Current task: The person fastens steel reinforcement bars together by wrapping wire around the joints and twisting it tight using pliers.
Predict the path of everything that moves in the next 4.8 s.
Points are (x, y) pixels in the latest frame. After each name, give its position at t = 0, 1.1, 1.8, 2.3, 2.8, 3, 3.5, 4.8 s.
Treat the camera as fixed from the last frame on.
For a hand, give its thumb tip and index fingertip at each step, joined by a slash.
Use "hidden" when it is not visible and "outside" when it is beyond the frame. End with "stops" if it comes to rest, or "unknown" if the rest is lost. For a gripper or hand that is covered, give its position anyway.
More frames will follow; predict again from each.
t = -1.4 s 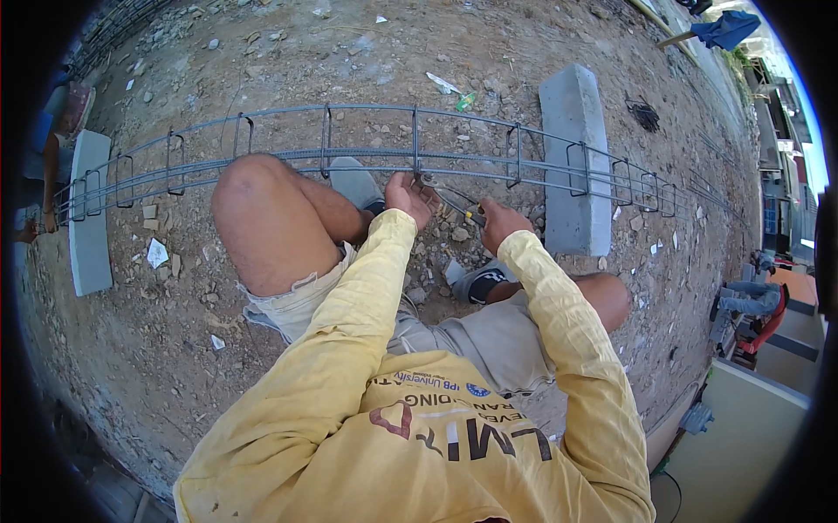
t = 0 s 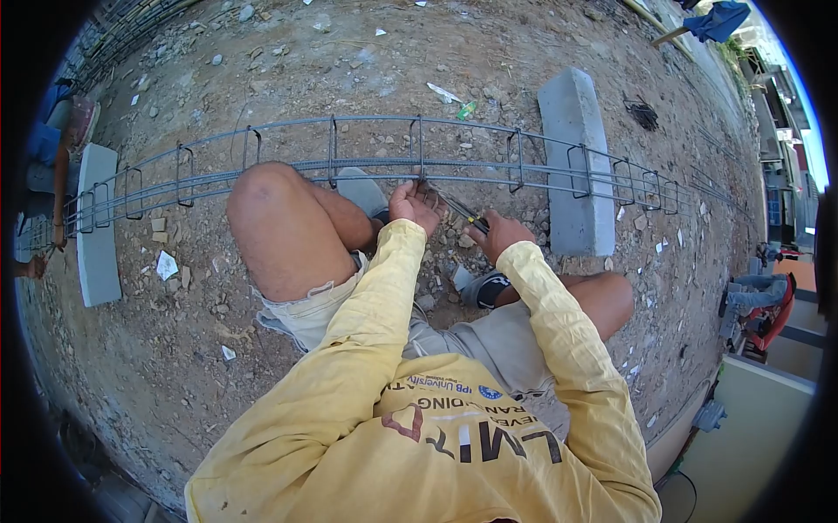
long-handled steel pliers: (460, 209) (457, 206) (457, 221) (454, 213) (454, 212) (451, 218) (456, 215) (461, 246)
left hand: (410, 183)/(417, 172) (415, 185)/(417, 176) (414, 173)/(417, 173) (417, 174)/(418, 176) (417, 173)/(419, 176) (416, 175)/(418, 177) (416, 173)/(419, 178) (446, 182)/(454, 202)
right hand: (468, 231)/(492, 220) (472, 227)/(497, 221) (455, 249)/(462, 251) (472, 250)/(486, 213) (476, 235)/(483, 241) (460, 245)/(478, 246) (468, 247)/(491, 224) (449, 262)/(452, 264)

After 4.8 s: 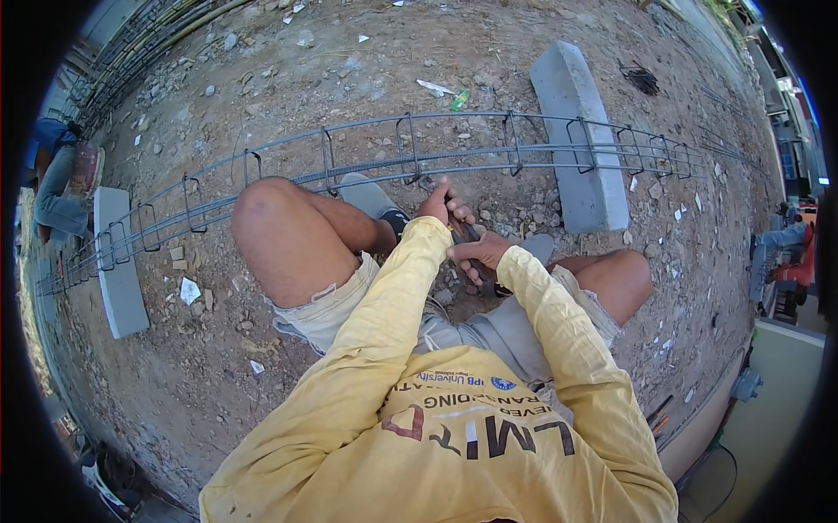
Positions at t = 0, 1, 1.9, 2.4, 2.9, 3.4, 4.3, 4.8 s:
long-handled steel pliers: (463, 235) (463, 237) (456, 237) (437, 238) (445, 254) (473, 239) (467, 211) (522, 92)
left hand: (441, 174)/(451, 193) (445, 180)/(452, 199) (446, 181)/(447, 205) (404, 190)/(430, 199) (426, 203)/(419, 203) (407, 126)/(413, 139) (417, 140)/(425, 144) (421, 132)/(392, 139)
right hand: (452, 253)/(457, 255) (455, 258)/(473, 242) (451, 249)/(467, 244) (443, 241)/(439, 259) (447, 236)/(434, 242) (457, 224)/(458, 232) (446, 218)/(444, 214) (506, 103)/(502, 104)

